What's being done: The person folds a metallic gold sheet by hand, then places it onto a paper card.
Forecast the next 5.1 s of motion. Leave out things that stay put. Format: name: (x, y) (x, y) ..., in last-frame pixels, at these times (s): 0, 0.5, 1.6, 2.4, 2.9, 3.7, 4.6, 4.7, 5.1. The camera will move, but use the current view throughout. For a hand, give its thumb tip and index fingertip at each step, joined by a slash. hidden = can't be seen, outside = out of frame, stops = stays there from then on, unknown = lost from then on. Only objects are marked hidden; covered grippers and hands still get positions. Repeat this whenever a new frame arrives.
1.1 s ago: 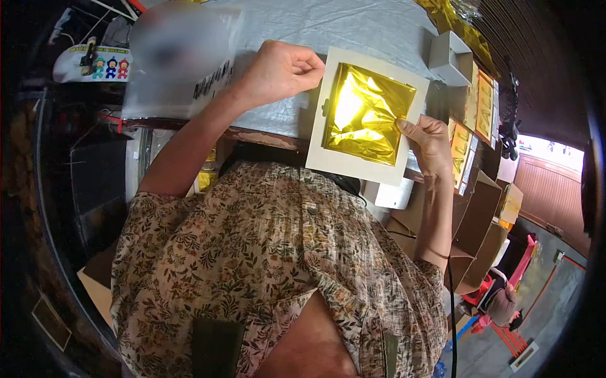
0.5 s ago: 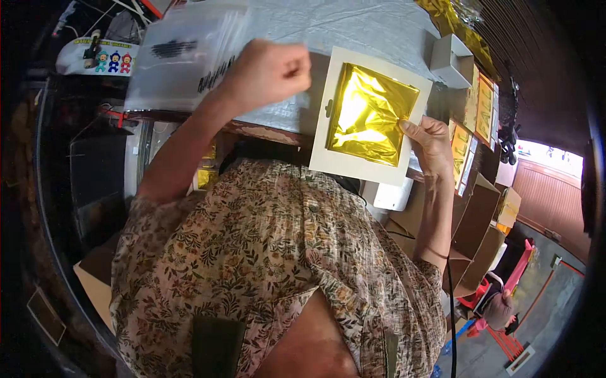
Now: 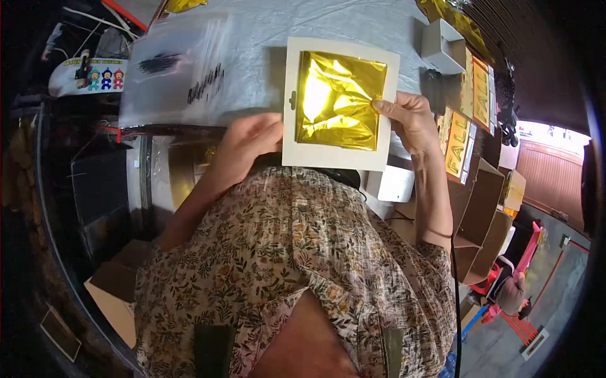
folded gold foil sheet: (340, 100) (343, 98) (373, 64) (371, 64) (374, 64) (390, 76) (396, 81) (396, 79) (397, 71)
cream paper card with hang slot: (339, 104) (339, 101) (367, 66) (364, 66) (368, 65) (383, 78) (389, 83) (388, 81) (389, 75)
white ribbon coil: hidden hidden outside outside outside (271, 17) (282, 48) stops
left hand: (276, 122)/(290, 122) (301, 132)/(302, 134) outside outside outside (270, 10)/(278, 3) (253, 13)/(268, 9) outside outside
right hand: (377, 105)/(371, 101) (378, 102)/(373, 101) (404, 73)/(398, 69) (404, 75)/(398, 68) (406, 74)/(400, 69) (421, 91)/(415, 84) (424, 98)/(419, 90) (425, 96)/(419, 87) (425, 88)/(419, 83)

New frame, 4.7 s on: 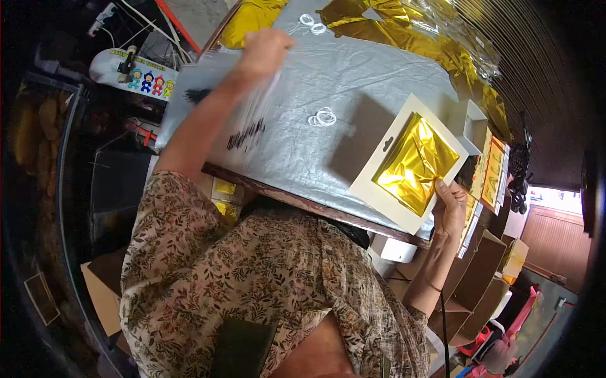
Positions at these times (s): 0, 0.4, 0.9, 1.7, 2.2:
white ribbon coil: (285, 39) (297, 29) (325, 118) (374, 173) (365, 175)
left hand: (287, 51)/(297, 47) (292, 31)/(292, 24) (319, 118)/(336, 115) (365, 169)/(369, 161) (370, 170)/(386, 148)
right hand: (439, 182)/(436, 173) (441, 174)/(437, 169) (442, 187)/(438, 180) (437, 190)/(435, 181) (427, 188)/(421, 177)

